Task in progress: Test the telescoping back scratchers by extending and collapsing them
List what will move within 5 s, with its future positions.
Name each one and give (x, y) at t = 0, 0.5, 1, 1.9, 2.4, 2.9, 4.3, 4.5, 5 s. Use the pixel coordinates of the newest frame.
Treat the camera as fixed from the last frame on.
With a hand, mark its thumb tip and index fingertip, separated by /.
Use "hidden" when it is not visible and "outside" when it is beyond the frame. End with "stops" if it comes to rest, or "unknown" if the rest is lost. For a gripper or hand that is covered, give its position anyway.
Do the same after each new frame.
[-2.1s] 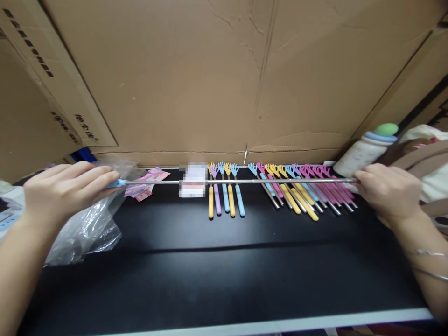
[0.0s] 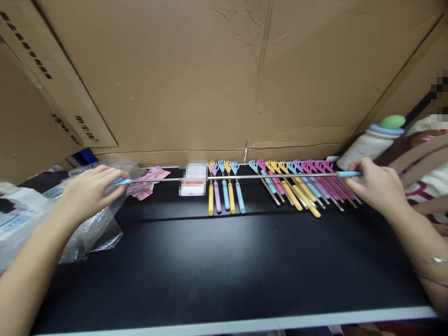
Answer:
blue telescoping back scratcher: (234, 177) (235, 178) (231, 179) (228, 183) (226, 182) (227, 178) (234, 211) stops
left hand: (126, 185)/(126, 180) (127, 183)/(126, 178) (127, 180)/(125, 178) (124, 187)/(118, 185) (118, 175)/(113, 176) (116, 174)/(114, 171) (194, 216)/(195, 212) (202, 219)/(202, 215) (202, 213)/(200, 209)
right hand: (343, 178)/(352, 172) (342, 181)/(355, 175) (337, 182)/(339, 178) (339, 185)/(341, 179) (347, 177)/(349, 172) (354, 168)/(353, 169) (276, 216)/(270, 212) (265, 220)/(260, 217) (259, 218)/(267, 212)

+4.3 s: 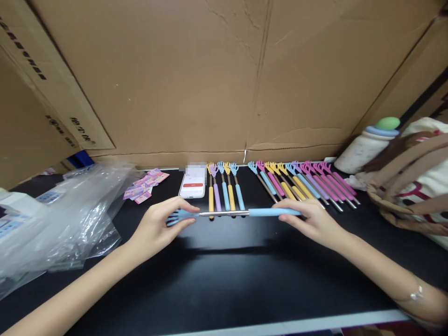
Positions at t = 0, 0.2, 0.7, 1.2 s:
blue telescoping back scratcher: (235, 214) (235, 218) (234, 216) (234, 224)
left hand: (195, 219)/(196, 215) (204, 222)/(204, 218) (203, 216)/(201, 211) (219, 224)/(211, 226)
right hand: (278, 218)/(271, 214) (267, 222)/(261, 219) (261, 221)/(269, 214) (240, 229)/(247, 224)

